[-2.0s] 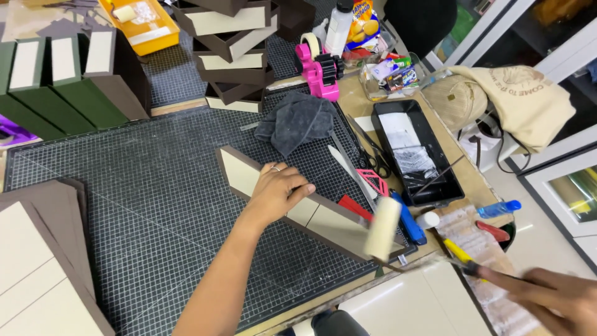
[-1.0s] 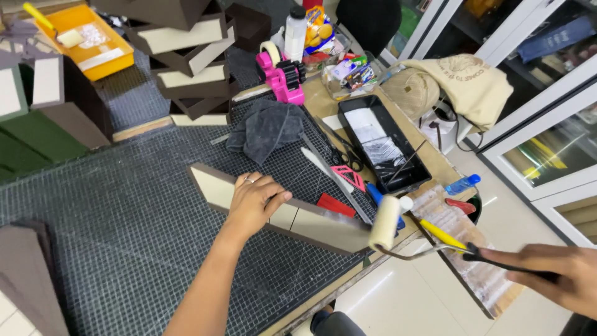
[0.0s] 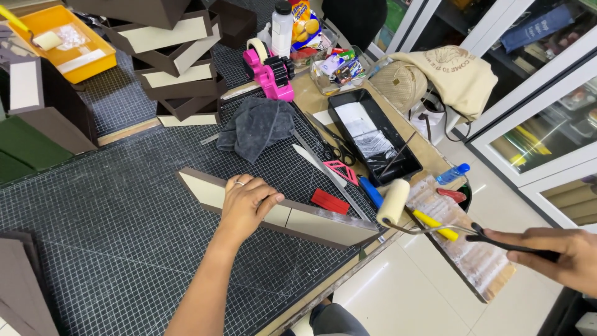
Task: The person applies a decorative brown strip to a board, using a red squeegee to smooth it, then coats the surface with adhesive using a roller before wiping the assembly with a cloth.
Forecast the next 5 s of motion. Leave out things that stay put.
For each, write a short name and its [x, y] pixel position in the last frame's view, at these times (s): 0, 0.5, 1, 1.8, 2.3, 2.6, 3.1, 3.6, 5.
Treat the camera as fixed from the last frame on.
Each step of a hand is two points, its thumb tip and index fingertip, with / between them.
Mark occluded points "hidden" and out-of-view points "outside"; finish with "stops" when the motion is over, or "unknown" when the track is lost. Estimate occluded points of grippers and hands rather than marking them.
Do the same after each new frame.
cream board with brown paper cover: [280, 217] [278, 215] [276, 216] [275, 214] [267, 213] [264, 213] [258, 216] stops
glue roller with black handle: [393, 203] [370, 209] [371, 216] [324, 220] [298, 212] [315, 214] [272, 203] [233, 195] [269, 208]
left hand: [283, 197]/[279, 200] [281, 195]/[278, 198] [281, 194]/[277, 198] [277, 190]/[277, 193] [250, 175]/[259, 170] [244, 176]/[256, 170] [223, 162]/[232, 158] [181, 171]/[177, 137] [193, 183]/[198, 177]
right hand: [510, 259]/[487, 228] [490, 266]/[463, 235] [495, 266]/[467, 237] [441, 256]/[412, 235] [410, 244]/[381, 222] [427, 248]/[398, 224] [379, 235]/[354, 213] [338, 223]/[314, 205] [388, 246]/[358, 220]

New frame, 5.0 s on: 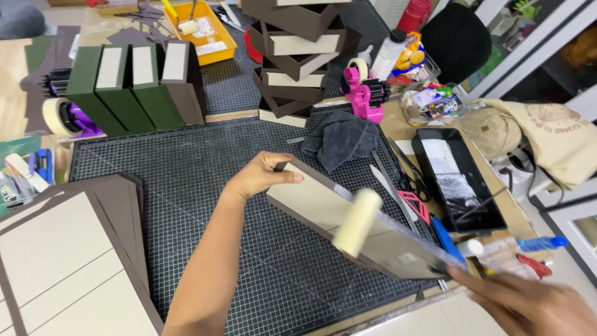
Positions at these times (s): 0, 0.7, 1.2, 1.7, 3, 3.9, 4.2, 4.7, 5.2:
cream board with brown paper cover: [353, 224] [358, 231] [358, 232] [364, 233] [375, 233] [365, 234] [364, 235] [340, 225] [301, 219]
glue roller with black handle: [356, 222] [305, 183] [312, 184] [315, 178] [343, 195] [469, 187] [460, 193] stops
left hand: [302, 180]/[306, 175] [313, 187]/[321, 176] [314, 191]/[323, 175] [320, 193]/[328, 180] [332, 197]/[336, 189] [291, 208]/[292, 194] [284, 204]/[287, 192] [252, 181]/[241, 167] [375, 286]/[303, 267]
right hand: [478, 300]/[452, 262] [419, 258]/[400, 229] [433, 262]/[413, 238] [436, 257]/[419, 230] [459, 277]/[446, 252] [496, 252]/[493, 236] [481, 267]/[489, 233] [425, 258]/[419, 250] [337, 294]/[329, 273]

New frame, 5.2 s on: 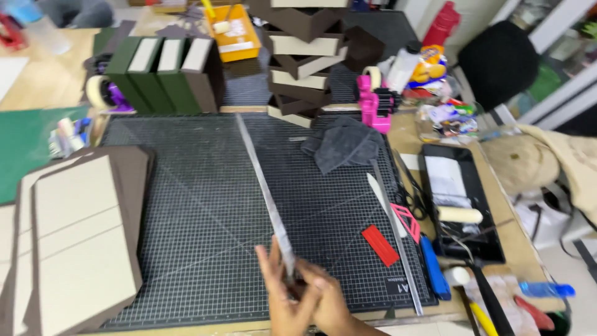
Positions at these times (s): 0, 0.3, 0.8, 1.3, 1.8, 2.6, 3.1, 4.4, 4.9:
cream board with brown paper cover: [269, 205] [244, 207] [212, 240] [214, 238] [241, 226] [244, 259] [247, 241] [306, 227] [320, 221]
dark grey cloth: [343, 144] [343, 144] [344, 144] [348, 143] [293, 234] [329, 181] [360, 133] stops
left hand: [322, 283]/[256, 248] [229, 275]/[180, 267] [150, 283]/[91, 272] [150, 264]/[94, 248] [207, 270]/[140, 248] [202, 293]/[140, 262] [180, 291]/[140, 256] [320, 241]/[296, 183] [324, 233]/[326, 187]
right hand: [291, 284]/[287, 264] [334, 212]/[324, 202] [348, 148]/[353, 154] [382, 115]/[388, 119] [252, 264]/[258, 259] [334, 128]/[337, 132] [335, 155]/[331, 150] [358, 178]/[361, 173] [376, 238]/[384, 233]

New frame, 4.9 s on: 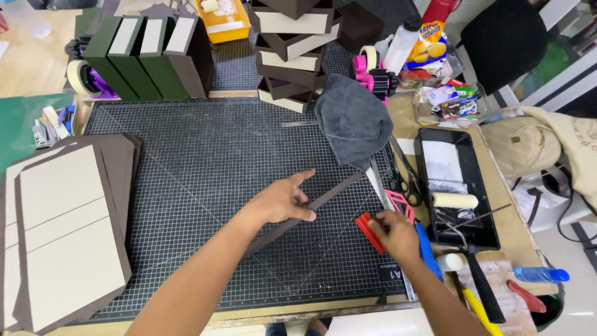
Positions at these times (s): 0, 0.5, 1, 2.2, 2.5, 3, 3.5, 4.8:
cream board with brown paper cover: [308, 209] [307, 207] [313, 206] [271, 233] [252, 237] [240, 242] [252, 237] [258, 236]
red squeegee: [370, 231] [372, 216] [374, 167] [281, 221] [259, 233] [191, 264] [162, 284] [370, 282]
left hand: [312, 221]/[314, 174] [311, 217]/[310, 174] [312, 218]/[310, 176] [265, 254]/[274, 201] [225, 273]/[241, 215] [187, 287]/[220, 218] [193, 295]/[202, 271] [128, 298]/[83, 258]
right hand: [368, 223]/[376, 218] [368, 223]/[377, 208] [378, 173]/[380, 149] [303, 222]/[311, 192] [285, 231]/[296, 201] [235, 261]/[235, 227] [214, 276]/[212, 240] [344, 213]/[344, 206]

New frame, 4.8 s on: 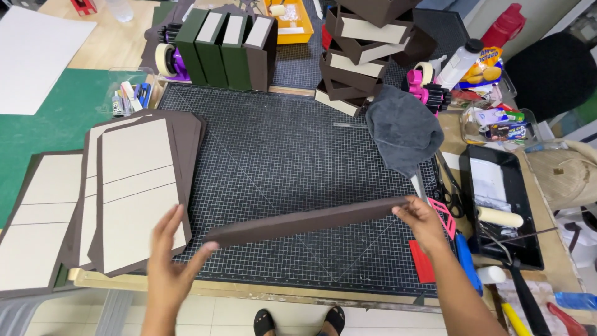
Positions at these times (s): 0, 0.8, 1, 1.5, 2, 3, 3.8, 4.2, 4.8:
left hand: [214, 247]/[181, 207] [381, 222]/[370, 222] [378, 221]/[368, 222] [374, 215]/[367, 216] [375, 216]/[365, 216] [357, 220]/[354, 212] [325, 221]/[321, 215] [307, 220]/[303, 214] [289, 220]/[285, 215]
right hand: [394, 211]/[395, 205] [398, 227]/[397, 217] [403, 224]/[408, 198] [402, 215]/[395, 211] [402, 218]/[397, 211] [379, 217]/[371, 218] [334, 221]/[331, 216] [328, 218]/[323, 212] [296, 221]/[293, 214]

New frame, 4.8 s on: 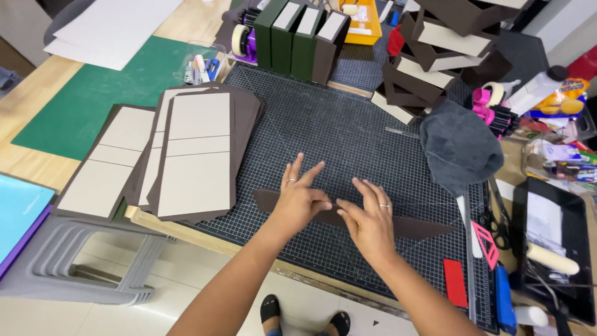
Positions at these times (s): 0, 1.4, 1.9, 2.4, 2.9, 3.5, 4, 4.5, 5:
cream board with brown paper cover: [347, 217] [348, 216] [346, 214] [349, 216] [351, 216] [350, 208] [330, 206] [349, 210] [345, 207]
red squeegee: [455, 283] [455, 283] [455, 283] [455, 283] [455, 283] [455, 283] [457, 273] [428, 235] [364, 218]
left hand: [332, 208]/[329, 203] [296, 197]/[294, 192] [285, 196]/[283, 191] [280, 199]/[283, 195] [273, 197]/[276, 194] [278, 206]/[277, 201] [336, 275]/[352, 257] [358, 242]/[351, 212] [356, 244]/[346, 214]
right hand: [340, 211]/[338, 203] [299, 199]/[298, 193] [350, 207]/[343, 197] [440, 222]/[433, 215] [449, 227]/[444, 220] [446, 200]/[445, 194] [446, 275]/[468, 266] [424, 243]/[426, 231] [369, 233]/[365, 225]

